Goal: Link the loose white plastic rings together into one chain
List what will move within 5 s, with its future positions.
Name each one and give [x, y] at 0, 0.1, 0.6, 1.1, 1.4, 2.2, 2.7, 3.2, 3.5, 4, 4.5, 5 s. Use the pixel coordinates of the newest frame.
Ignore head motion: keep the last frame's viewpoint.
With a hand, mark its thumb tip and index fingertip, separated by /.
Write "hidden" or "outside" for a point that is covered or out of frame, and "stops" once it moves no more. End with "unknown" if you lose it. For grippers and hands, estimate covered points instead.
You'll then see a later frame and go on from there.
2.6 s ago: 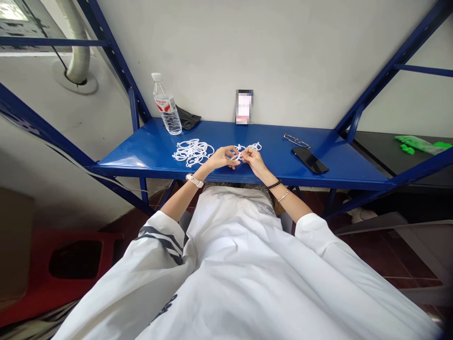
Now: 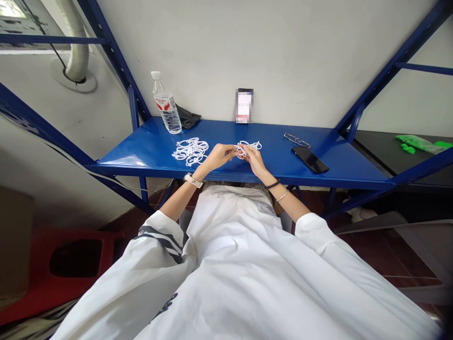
white plastic ring: hidden hidden hidden [203, 159] [203, 159] [205, 159] [227, 151] [234, 145] [233, 146] [235, 149] stops
left hand: [239, 153]/[238, 156] [236, 150]/[235, 154] [239, 150]/[232, 157] [240, 156]/[233, 159] [239, 156]/[231, 160] [210, 163]/[206, 163] [230, 153]/[228, 154] [234, 142]/[231, 147] [234, 149]/[232, 139] [232, 150]/[231, 152] [234, 153]/[231, 158] [235, 148]/[234, 156]
right hand: [243, 144]/[237, 146] [242, 145]/[237, 146] [240, 147]/[238, 148] [240, 148]/[242, 153] [240, 148]/[243, 153] [246, 148]/[246, 144] [240, 149]/[239, 147] [232, 154]/[234, 151] [234, 153]/[232, 157] [238, 148]/[234, 156] [240, 148]/[240, 158] [240, 145]/[240, 156]

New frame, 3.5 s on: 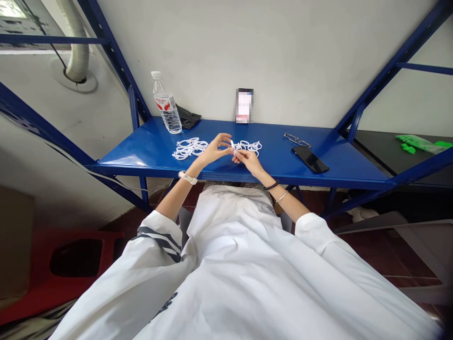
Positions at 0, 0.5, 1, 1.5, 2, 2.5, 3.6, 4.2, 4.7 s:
white plastic ring: hidden hidden [211, 153] [211, 153] [213, 153] [214, 153] [231, 157] [232, 154] [233, 153]
left hand: [234, 149]/[232, 139] [233, 150]/[232, 152] [234, 152]/[231, 157] [235, 148]/[234, 155] [216, 157]/[214, 155] [220, 150]/[218, 152] [224, 161]/[222, 162] [238, 160]/[237, 154] [238, 157]/[236, 155]
right hand: [234, 152]/[232, 156] [238, 147]/[234, 156] [240, 148]/[240, 158] [240, 145]/[240, 156] [243, 144]/[242, 148] [240, 147]/[238, 151] [235, 151]/[236, 150] stops

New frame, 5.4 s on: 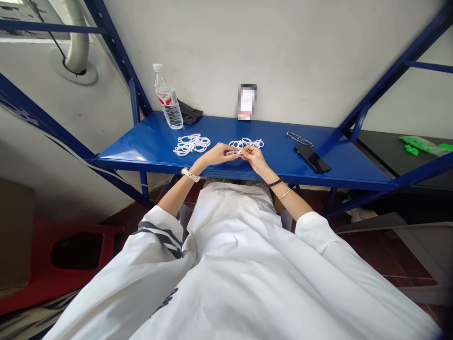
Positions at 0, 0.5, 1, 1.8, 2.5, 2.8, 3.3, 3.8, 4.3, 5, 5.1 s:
white plastic ring: hidden [216, 156] [226, 151] [234, 152] [236, 149] [236, 149] [236, 150] [236, 150] hidden hidden hidden
left hand: [240, 155]/[238, 158] [219, 157]/[217, 154] [227, 153]/[227, 155] [236, 145]/[232, 153] [237, 150]/[238, 154] [237, 150]/[238, 152] [239, 150]/[233, 159] [238, 150]/[237, 158] [234, 147]/[230, 149] [212, 145]/[213, 147] [218, 145]/[216, 147]
right hand: [239, 150]/[241, 153] [247, 142]/[249, 140] [240, 146]/[241, 146] [236, 152]/[237, 149] [239, 147]/[238, 148] [239, 146]/[237, 156] [242, 146]/[240, 159] [240, 146]/[242, 160] [255, 135]/[247, 146] [244, 141]/[243, 149] [245, 141]/[243, 149]

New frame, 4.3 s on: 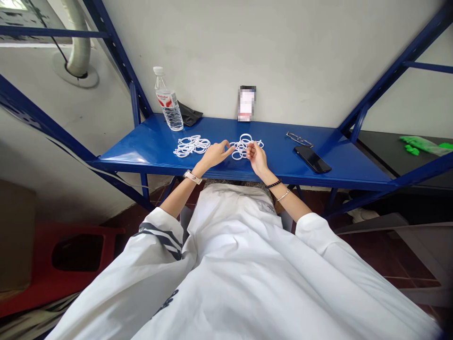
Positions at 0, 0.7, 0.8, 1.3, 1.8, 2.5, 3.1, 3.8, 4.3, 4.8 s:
white plastic ring: hidden [212, 144] [217, 145] [229, 140] [236, 148] [237, 151] [237, 152] hidden hidden hidden
white plastic ring: hidden hidden hidden hidden hidden [220, 147] [220, 147] [223, 149] [226, 148] [237, 147]
left hand: [234, 148]/[230, 150] [212, 146]/[213, 149] [218, 146]/[216, 148] [229, 132]/[224, 145] [237, 144]/[233, 153] [242, 151]/[231, 161] [234, 152]/[228, 158] [225, 141]/[225, 145] [222, 150]/[224, 152] [234, 150]/[233, 152]
right hand: [255, 136]/[247, 147] [244, 142]/[243, 150] [244, 142]/[242, 150] [243, 143]/[241, 151] [240, 144]/[240, 156] [239, 148]/[242, 156] [238, 151]/[240, 157] [253, 136]/[246, 143] [250, 142]/[250, 140] [242, 144]/[238, 146]

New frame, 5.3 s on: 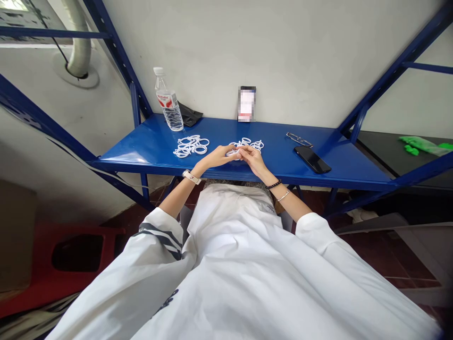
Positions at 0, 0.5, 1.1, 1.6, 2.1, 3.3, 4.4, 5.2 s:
left hand: [241, 153]/[238, 154] [238, 152]/[233, 158] [238, 151]/[234, 156] [239, 150]/[236, 156] [213, 147]/[210, 146] [237, 149]/[232, 151] [241, 154]/[237, 155] [241, 154]/[236, 157]
right hand: [239, 150]/[237, 149] [238, 150]/[236, 151] [238, 151]/[235, 150] [238, 150]/[236, 150] [246, 143]/[248, 136] [241, 146]/[237, 149] [240, 149]/[237, 148] [239, 150]/[238, 150]

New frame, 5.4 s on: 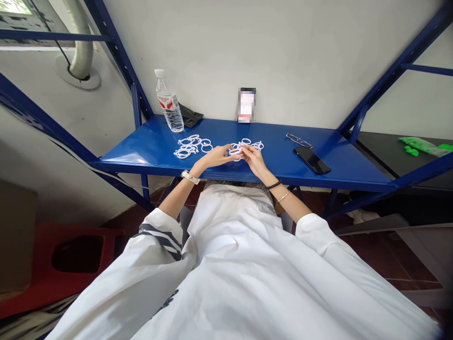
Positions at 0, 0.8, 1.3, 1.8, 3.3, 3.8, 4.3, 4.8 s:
white plastic ring: [207, 148] [211, 149] [234, 151] [236, 148] [237, 148] [237, 149] hidden hidden
white plastic ring: [205, 142] [205, 142] [205, 142] [205, 142] [205, 142] [205, 142] [208, 142] [223, 148]
left hand: [239, 156]/[235, 154] [214, 151]/[213, 154] [235, 152]/[230, 153] [236, 150]/[231, 151] [237, 150]/[235, 151] [238, 149]/[237, 147] [215, 149]/[216, 144] [222, 152]/[224, 150]
right hand: [241, 146]/[240, 147] [243, 148]/[243, 146] [240, 148]/[237, 148] [239, 146]/[236, 155] [239, 150]/[239, 153] [239, 149]/[238, 151] [246, 144]/[249, 136] [237, 151]/[237, 150]

